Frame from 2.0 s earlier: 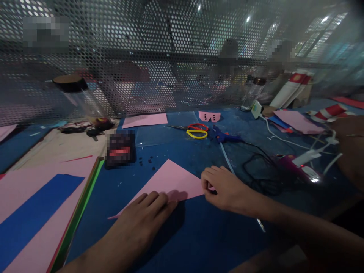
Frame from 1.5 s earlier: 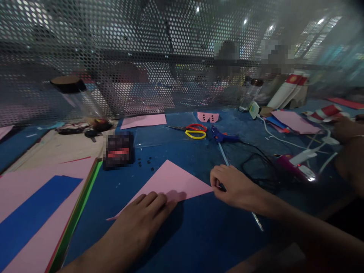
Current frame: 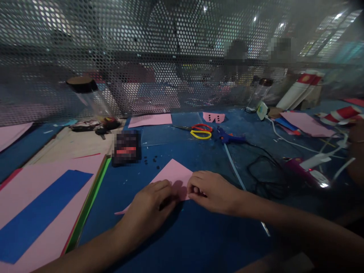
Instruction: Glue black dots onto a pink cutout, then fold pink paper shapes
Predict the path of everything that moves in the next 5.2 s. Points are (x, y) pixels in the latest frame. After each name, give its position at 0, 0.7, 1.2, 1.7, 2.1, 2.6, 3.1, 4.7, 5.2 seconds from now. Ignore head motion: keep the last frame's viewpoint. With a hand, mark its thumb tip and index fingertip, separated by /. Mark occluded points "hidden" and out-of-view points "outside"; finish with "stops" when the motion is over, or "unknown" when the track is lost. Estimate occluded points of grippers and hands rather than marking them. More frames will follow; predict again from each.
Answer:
left hand: (174, 197)/(176, 201) (170, 196)/(173, 199) (170, 197)/(173, 199) (165, 198)/(168, 203) (159, 200)/(162, 204) (148, 203)/(148, 209) (138, 204)/(139, 206) (157, 206)/(164, 209) (157, 207)/(162, 211)

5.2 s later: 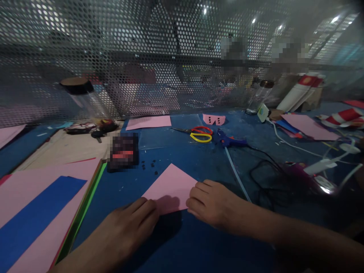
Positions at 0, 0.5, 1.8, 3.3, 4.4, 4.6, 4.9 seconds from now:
left hand: (155, 218)/(160, 222) (154, 215)/(158, 223) (156, 206)/(160, 210) (147, 204)/(143, 208) (136, 206)/(129, 213) (133, 207)/(128, 213) (135, 204)/(126, 214)
right hand: (193, 208)/(193, 208) (190, 208)/(192, 208) (197, 201)/(195, 202) (196, 194)/(202, 195) (202, 190)/(210, 193) (205, 190)/(213, 193) (211, 188)/(214, 191)

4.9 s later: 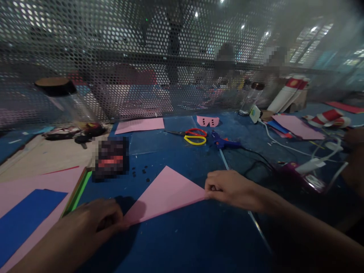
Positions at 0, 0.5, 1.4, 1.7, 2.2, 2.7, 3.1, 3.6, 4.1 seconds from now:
left hand: (124, 216)/(114, 228) (124, 218)/(108, 230) (124, 220)/(105, 228) (121, 220)/(114, 225) (122, 221)/(124, 229) (140, 216)/(133, 222) (156, 213)/(153, 220) (160, 206)/(153, 215) (164, 209)/(168, 209)
right hand: (207, 193)/(210, 196) (210, 193)/(214, 196) (209, 192)/(218, 192) stops

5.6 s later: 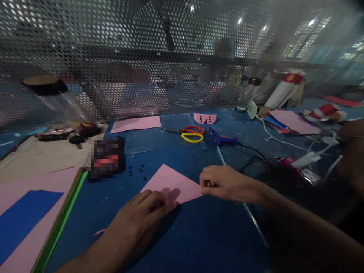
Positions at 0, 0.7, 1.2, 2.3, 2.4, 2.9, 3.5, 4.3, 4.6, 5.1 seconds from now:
pink paper triangle: (165, 188) (166, 188) (165, 188) (166, 187) (165, 187) (165, 187) (166, 180) (167, 183) (167, 187) (166, 189)
left hand: (165, 210)/(180, 204) (162, 210)/(179, 204) (165, 210)/(178, 203) (161, 210)/(181, 205) (161, 211)/(181, 205) (162, 212)/(178, 208) (174, 197)/(178, 200) (170, 199)/(175, 200) (165, 200)/(168, 206) (154, 206)/(153, 211)
right hand: (203, 191)/(206, 190) (193, 200)/(193, 198) (194, 199)/(194, 199) (190, 204)/(186, 203) (189, 205)/(186, 203) (186, 199)/(187, 199) (187, 200)/(187, 197) (197, 194)/(197, 195) (199, 192)/(199, 193) (201, 192)/(202, 194)

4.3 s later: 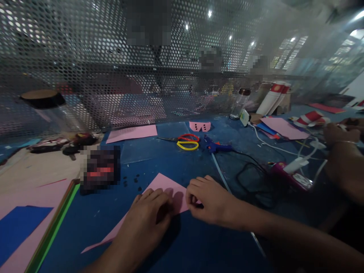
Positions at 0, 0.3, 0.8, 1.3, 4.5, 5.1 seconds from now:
pink paper triangle: (163, 193) (162, 196) (162, 199) stops
left hand: (165, 210)/(171, 210) (160, 211)/(163, 217) (149, 218)/(148, 223) (135, 225)/(133, 229) unknown
right hand: (193, 203)/(193, 204) (195, 201)/(195, 202) (197, 201)/(197, 202) (203, 201)/(202, 201) (191, 209)/(187, 213) (186, 209)/(187, 212)

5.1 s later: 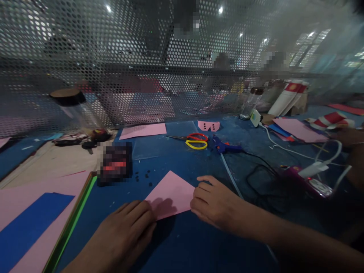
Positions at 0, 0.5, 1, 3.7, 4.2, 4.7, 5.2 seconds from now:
right hand: (195, 207)/(196, 210) (194, 207)/(197, 206) (197, 203)/(200, 202) (205, 210)/(205, 212) (206, 208)/(204, 211) (203, 209)/(205, 212) (201, 203)/(202, 203)

